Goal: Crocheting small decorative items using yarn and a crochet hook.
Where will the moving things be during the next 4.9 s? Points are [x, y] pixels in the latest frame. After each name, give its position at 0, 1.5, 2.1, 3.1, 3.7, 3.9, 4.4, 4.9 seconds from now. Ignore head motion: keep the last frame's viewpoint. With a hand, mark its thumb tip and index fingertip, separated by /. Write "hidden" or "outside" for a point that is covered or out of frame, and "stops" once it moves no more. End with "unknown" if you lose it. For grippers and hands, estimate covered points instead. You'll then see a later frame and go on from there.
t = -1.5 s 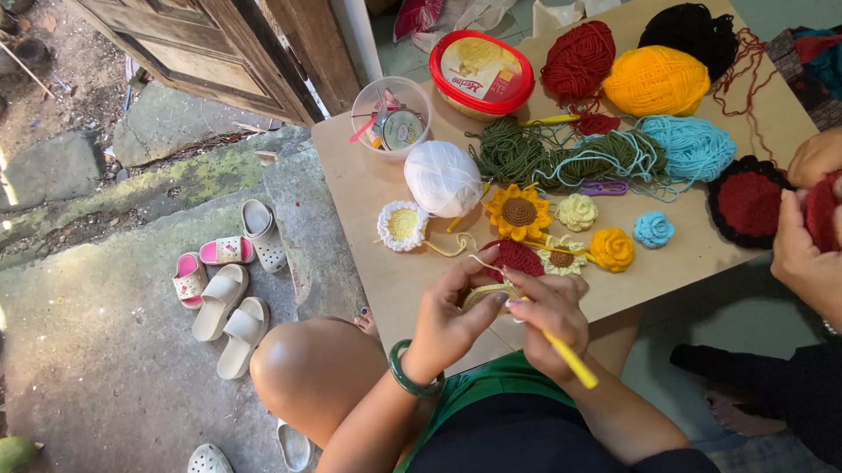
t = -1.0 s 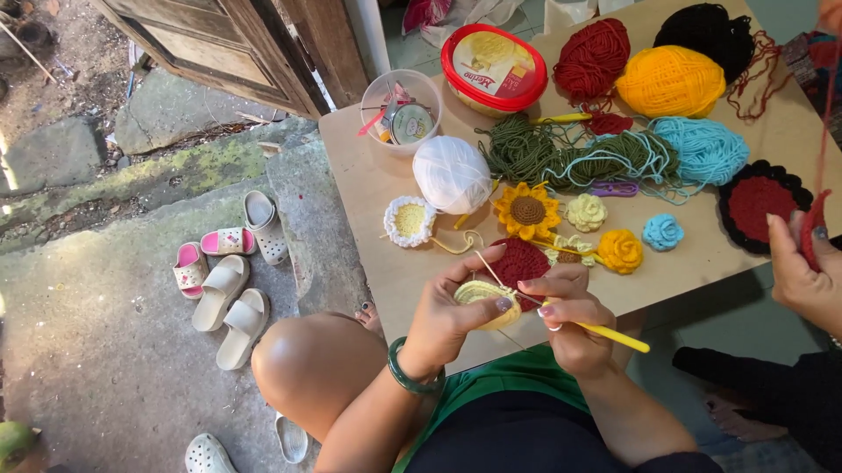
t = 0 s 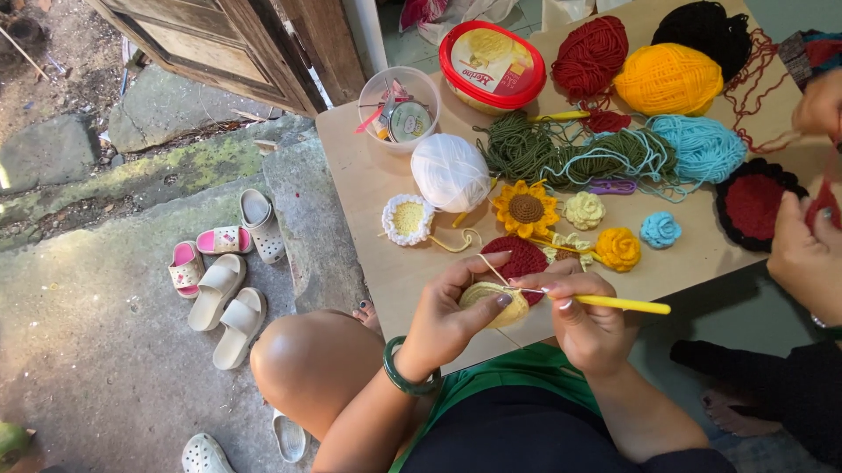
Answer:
yellow-handled crochet hook: [603, 301] [607, 329] [562, 347] [596, 295] [612, 298] [614, 299] [603, 315] [566, 354]
left hand: [509, 298]/[506, 252] [500, 309]/[495, 248] [507, 292]/[503, 239] [523, 310]/[518, 260] [503, 296]/[505, 263] [504, 298]/[507, 265] [497, 290]/[501, 267] [523, 303]/[514, 259]
right hand: [564, 299]/[545, 300] [557, 321]/[535, 318] [522, 315]/[508, 312] [568, 300]/[559, 296] [570, 292]/[553, 296] [571, 293]/[554, 297] [547, 300]/[534, 298] [528, 315]/[517, 316]

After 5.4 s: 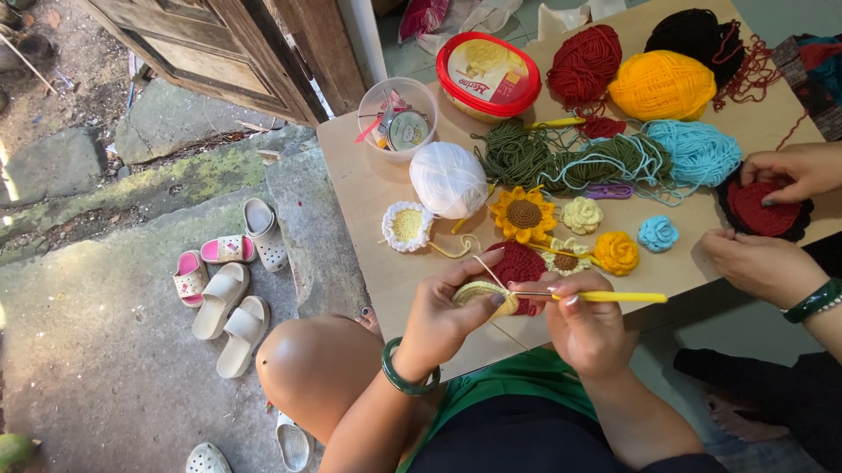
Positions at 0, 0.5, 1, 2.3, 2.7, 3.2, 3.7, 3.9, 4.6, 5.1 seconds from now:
yellow-handled crochet hook: [601, 297] [579, 349] [614, 311] [593, 328] [555, 356] [564, 356] [544, 349] [530, 341] [498, 321] [500, 322]
pale yellow crochet circle: [484, 298] [499, 312] [485, 306] [488, 292] [484, 293] [492, 303] [488, 299] [481, 300] [467, 291] [468, 290]
left hand: [504, 298]/[503, 250] [524, 310]/[513, 253] [511, 306]/[507, 256] [503, 288]/[503, 271] [498, 285]/[495, 271] [501, 284]/[503, 277] [495, 277]/[498, 259] [481, 272]/[483, 253] [465, 264]/[467, 243] [466, 264]/[469, 243]
right hand: [569, 297]/[556, 301] [532, 325]/[523, 333] [570, 307]/[552, 307] [540, 306]/[529, 298] [519, 316]/[509, 312] [538, 320]/[522, 317] [528, 324]/[511, 308] [518, 326]/[520, 311] [820, 230]/[820, 237] [790, 203]/[793, 197]

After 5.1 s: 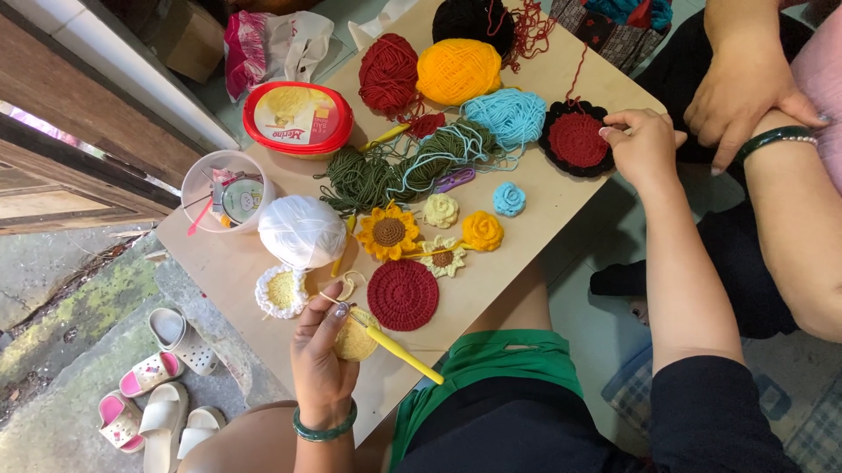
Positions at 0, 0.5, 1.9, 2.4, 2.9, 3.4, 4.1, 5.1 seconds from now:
red crochet circle with loose yarn: [578, 139] [578, 139] [599, 117] [593, 118] [597, 119] [600, 120] [634, 105] [558, 94]
right hand: [602, 129]/[603, 123] [605, 129]/[611, 124] [605, 114]/[626, 96] [603, 114]/[621, 98] [603, 114]/[622, 96] [602, 117]/[620, 100] [633, 105]/[655, 97] [621, 116]/[616, 102]

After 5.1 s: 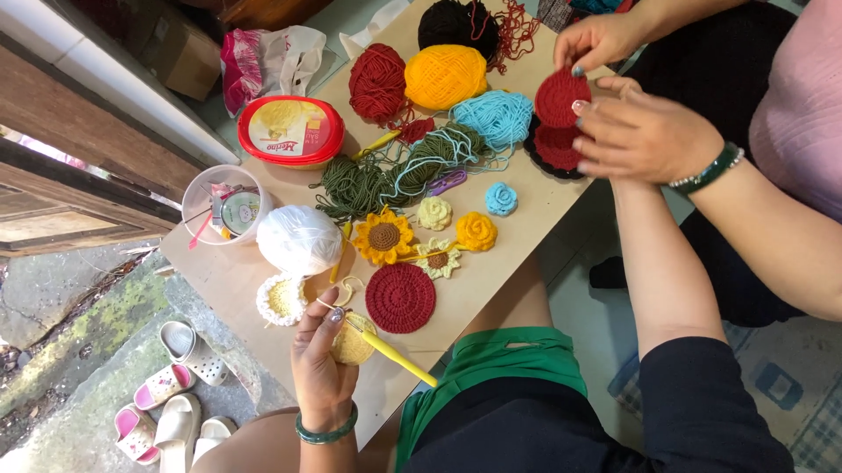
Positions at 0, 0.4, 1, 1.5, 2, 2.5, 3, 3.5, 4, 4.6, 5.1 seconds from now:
right hand: [605, 112]/[600, 99] [627, 90]/[588, 86] [526, 241]/[524, 270] [488, 265]/[497, 278] [475, 278]/[486, 283] [477, 279]/[490, 283] [540, 161]/[528, 145] [523, 128]/[526, 118] [532, 114]/[518, 110] [538, 117]/[528, 122] [515, 189]/[502, 177]

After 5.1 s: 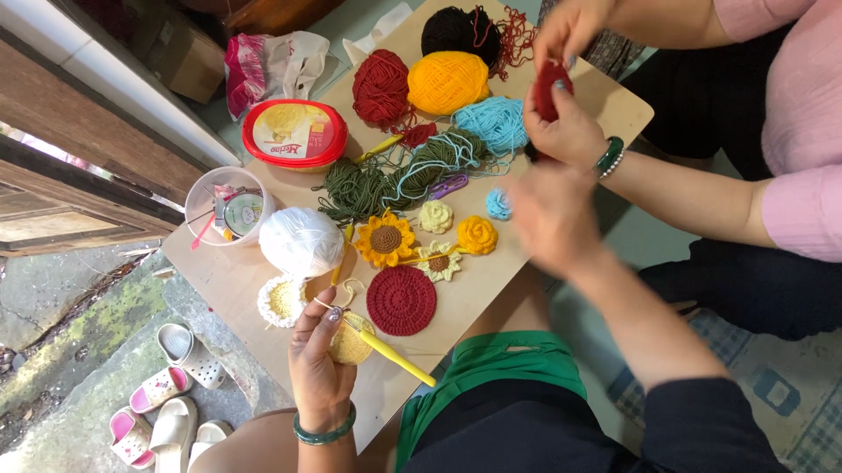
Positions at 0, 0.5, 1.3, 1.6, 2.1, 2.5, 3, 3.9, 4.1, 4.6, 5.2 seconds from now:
right hand: [514, 195]/[500, 183] [547, 224]/[546, 213] [597, 174]/[582, 158] [588, 171]/[573, 163] [587, 167]/[572, 161] [567, 168]/[572, 163] [569, 169]/[572, 163] [628, 124]/[578, 164] [635, 122]/[584, 157] [619, 138]/[624, 138] [583, 180]/[576, 183]

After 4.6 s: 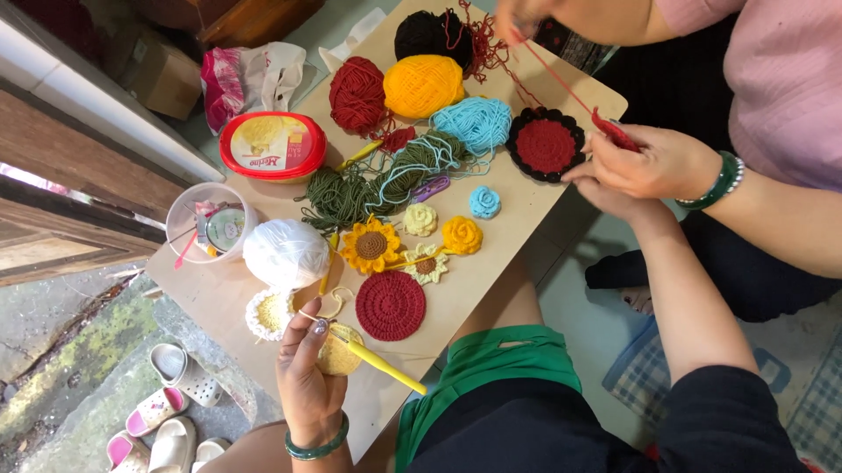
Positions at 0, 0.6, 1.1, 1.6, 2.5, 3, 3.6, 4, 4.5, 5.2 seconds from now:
yellow-handled crochet hook: [378, 361] [379, 361] [364, 357] [412, 324] [380, 369] [386, 363] [399, 352] [396, 314] [402, 322] [413, 325]
pale yellow crochet circle: [338, 349] [340, 347] [323, 349] [361, 332] [338, 361] [332, 371] [323, 378] [325, 387] [320, 394] [323, 406]
left hand: [323, 327]/[316, 304] [324, 326]/[317, 303] [307, 324]/[295, 301] [350, 318]/[330, 286] [338, 353]/[317, 311] [336, 363]/[309, 317] [325, 371]/[304, 326] [339, 372]/[312, 330] [334, 377]/[301, 321] [344, 395]/[330, 331]
right hand: [592, 133]/[597, 133] [563, 175]/[557, 178] [485, 251]/[499, 249] [379, 326]/[376, 308] [350, 364]/[341, 357] [367, 368]/[354, 356] [378, 354]/[369, 350] [389, 317]/[380, 318] [396, 324]/[384, 324] [403, 334]/[394, 340]

